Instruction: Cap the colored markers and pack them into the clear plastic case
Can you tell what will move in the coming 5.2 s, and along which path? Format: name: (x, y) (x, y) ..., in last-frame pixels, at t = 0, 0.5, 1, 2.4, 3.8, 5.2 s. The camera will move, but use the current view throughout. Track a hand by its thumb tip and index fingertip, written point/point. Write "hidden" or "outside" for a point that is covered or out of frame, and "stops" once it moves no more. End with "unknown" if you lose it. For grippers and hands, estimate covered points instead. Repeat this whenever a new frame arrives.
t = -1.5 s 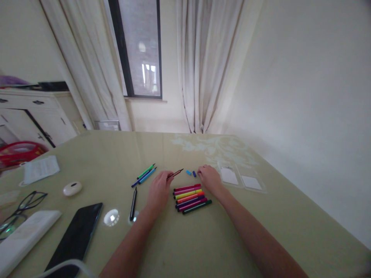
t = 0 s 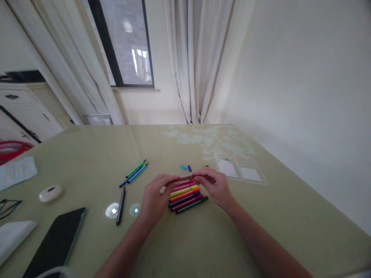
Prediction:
brown marker: (181, 179) (182, 180) (183, 189) hidden hidden hidden
black marker: (121, 207) (121, 207) (129, 195) (170, 179) (176, 180) (182, 191)
black marker cap: (206, 166) (206, 166) (206, 166) (204, 169) (196, 174) hidden
left hand: (176, 181)/(180, 179) (178, 180)/(181, 179) (129, 195)/(126, 196) (173, 178)/(176, 173) (177, 181)/(177, 178) (137, 175)/(137, 173)
right hand: (195, 178)/(192, 176) (194, 176)/(192, 175) (194, 180)/(192, 182) (206, 169)/(203, 170) (197, 177)/(198, 173) (195, 185)/(194, 183)

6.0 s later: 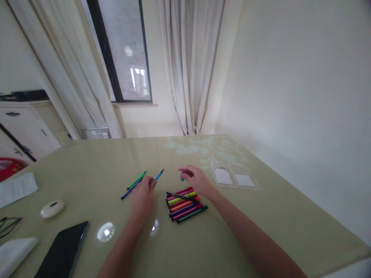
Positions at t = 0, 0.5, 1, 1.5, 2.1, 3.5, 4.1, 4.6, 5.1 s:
light blue marker: (156, 178) (173, 184) (174, 186) (175, 186) (177, 187) (182, 191) (182, 202) stops
light blue marker cap: (182, 178) (195, 179) (195, 180) (198, 178) (197, 179) (192, 188) hidden hidden hidden
dark blue marker: (129, 192) (129, 192) (129, 192) (129, 192) (129, 192) hidden (137, 187) (164, 177) (176, 182)
dark blue marker cap: (187, 178) (187, 178) (187, 178) (187, 178) (187, 178) (187, 178) (187, 178) (195, 178) (197, 178)
left hand: (155, 181)/(154, 183) (172, 186)/(173, 184) (173, 188)/(174, 185) (174, 188)/(175, 185) (176, 190)/(177, 187) (175, 188)/(176, 189) (133, 190)/(131, 193) (162, 180)/(162, 179) (171, 188)/(170, 184)
right hand: (181, 175)/(178, 171) (195, 181)/(195, 177) (197, 183)/(201, 183) (196, 181)/(195, 175) (197, 182)/(197, 178) (192, 189)/(191, 191) (190, 178)/(189, 180) (193, 179)/(196, 180) (198, 180)/(199, 176)

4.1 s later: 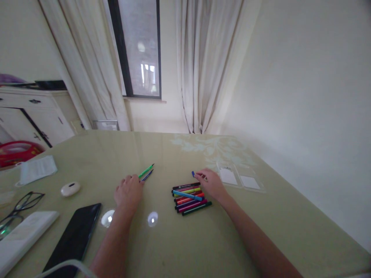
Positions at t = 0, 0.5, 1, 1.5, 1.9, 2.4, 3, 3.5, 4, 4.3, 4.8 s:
dark blue marker: (145, 178) (172, 169) (187, 173) (190, 174) (190, 174) (191, 175) (195, 176) (190, 179) (197, 183) stops
dark blue marker cap: (193, 174) (201, 175) (203, 174) (204, 174) (205, 174) (207, 174) (202, 181) hidden hidden hidden hidden
bright green marker: (146, 171) (146, 171) (146, 171) (146, 171) (146, 171) (146, 171) (146, 171) (146, 171) (151, 174) (167, 173) (183, 182)
bright green marker cap: hidden hidden hidden hidden hidden hidden hidden hidden (209, 181) (206, 177) (201, 180)
left hand: (141, 180)/(138, 183) (170, 173)/(169, 172) (178, 181)/(177, 178) (181, 183)/(180, 180) (181, 181)/(179, 179) (182, 183)/(181, 182) (183, 186)/(184, 184) (170, 176)/(172, 175) (147, 177)/(146, 179) (164, 175)/(164, 174) (179, 184)/(179, 182)
right hand: (195, 174)/(194, 176) (199, 175)/(201, 177) (205, 176)/(205, 173) (204, 176)/(205, 173) (204, 177)/(209, 177) (206, 176)/(206, 173) (200, 184)/(201, 180) (198, 185)/(198, 183) (210, 175)/(209, 176) (206, 178)/(206, 178) (199, 182)/(199, 181)

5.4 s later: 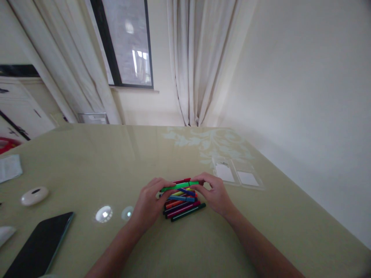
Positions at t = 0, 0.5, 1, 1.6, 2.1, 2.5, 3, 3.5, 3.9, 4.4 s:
light blue marker: (180, 198) (180, 198) (180, 198) (180, 198) (180, 198) (180, 198) (188, 203) (180, 189) (170, 195) (168, 198)
bright green marker: (179, 186) (180, 187) (180, 187) (180, 188) (180, 188) (185, 176) hidden hidden hidden hidden
bright green marker cap: (194, 183) (195, 185) (195, 185) (195, 186) (195, 186) (199, 174) hidden hidden hidden hidden
bunch of colored markers: (181, 200) (181, 200) (181, 200) (181, 200) (181, 200) (181, 200) (187, 196) (179, 187) (171, 192) (169, 190)
left hand: (174, 188)/(176, 186) (174, 189)/(176, 188) (174, 190)/(176, 188) (174, 190)/(176, 188) (175, 190)/(177, 188) (179, 194)/(174, 171) (190, 204)/(184, 176) (170, 186)/(174, 181) (173, 198)/(169, 176) (166, 191)/(166, 181)
right hand: (190, 185)/(190, 183) (191, 187)/(191, 185) (191, 187)/(191, 185) (191, 188)/(191, 185) (191, 188)/(191, 185) (196, 175)/(194, 174) (187, 177)/(182, 178) (182, 173)/(180, 180) (175, 176)/(173, 177) (170, 183)/(166, 178)

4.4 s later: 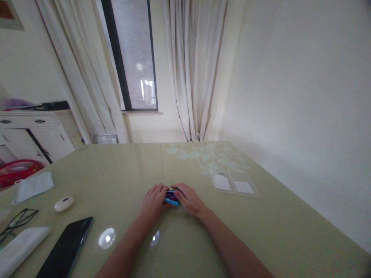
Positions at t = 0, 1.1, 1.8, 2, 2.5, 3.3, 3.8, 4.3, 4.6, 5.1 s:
bunch of colored markers: (171, 197) (174, 195) (173, 194) (166, 192) (161, 190) (145, 187) stops
clear plastic case: (233, 183) (233, 183) (233, 183) (233, 183) (233, 183) (198, 187) (192, 201) (195, 201) stops
dark green marker: hidden hidden hidden hidden hidden hidden (162, 190) (174, 188) (181, 185) (186, 186)
left hand: (170, 201)/(169, 192) (172, 202)/(172, 190) (175, 203)/(171, 189) (168, 196)/(164, 189) (167, 196)/(159, 182) (159, 191)/(154, 180) (159, 192)/(159, 193) (172, 187)/(174, 195) (175, 190)/(177, 197) (178, 210)/(176, 192)
right hand: (172, 192)/(169, 188) (175, 188)/(174, 181) (180, 183)/(176, 180) (186, 177)/(182, 175) (210, 179)/(214, 180) (194, 182)/(193, 181) (188, 188)/(191, 196) (180, 184)/(178, 185) (188, 178)/(188, 179) (192, 175)/(191, 173)

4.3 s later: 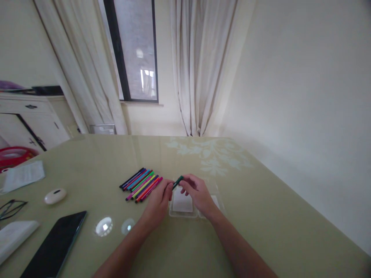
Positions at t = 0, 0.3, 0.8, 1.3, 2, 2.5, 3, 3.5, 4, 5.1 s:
clear plastic case: (196, 199) (196, 199) (196, 199) (201, 199) stops
dark green marker: (175, 185) (182, 182) (187, 183) (184, 195) (181, 198) stops
magenta marker: (151, 189) (151, 189) (151, 189) (151, 189) (151, 189) (151, 189) (162, 186) (182, 185) (190, 186) (184, 199)
left hand: (172, 183)/(174, 192) (175, 186)/(177, 194) (177, 207)/(176, 188) (182, 218)/(182, 188) (181, 218)/(184, 203) (178, 197)/(178, 194) (160, 187)/(159, 190) (180, 195)/(181, 188) (185, 210)/(185, 190) (183, 219)/(186, 196)
right hand: (181, 181)/(178, 181) (190, 174)/(189, 175) (194, 172)/(193, 169) (185, 183)/(184, 178) (182, 190)/(179, 189) (182, 189)/(179, 188) (185, 180)/(182, 182) (187, 175)/(184, 177) (190, 174)/(190, 170) (183, 189)/(181, 189)

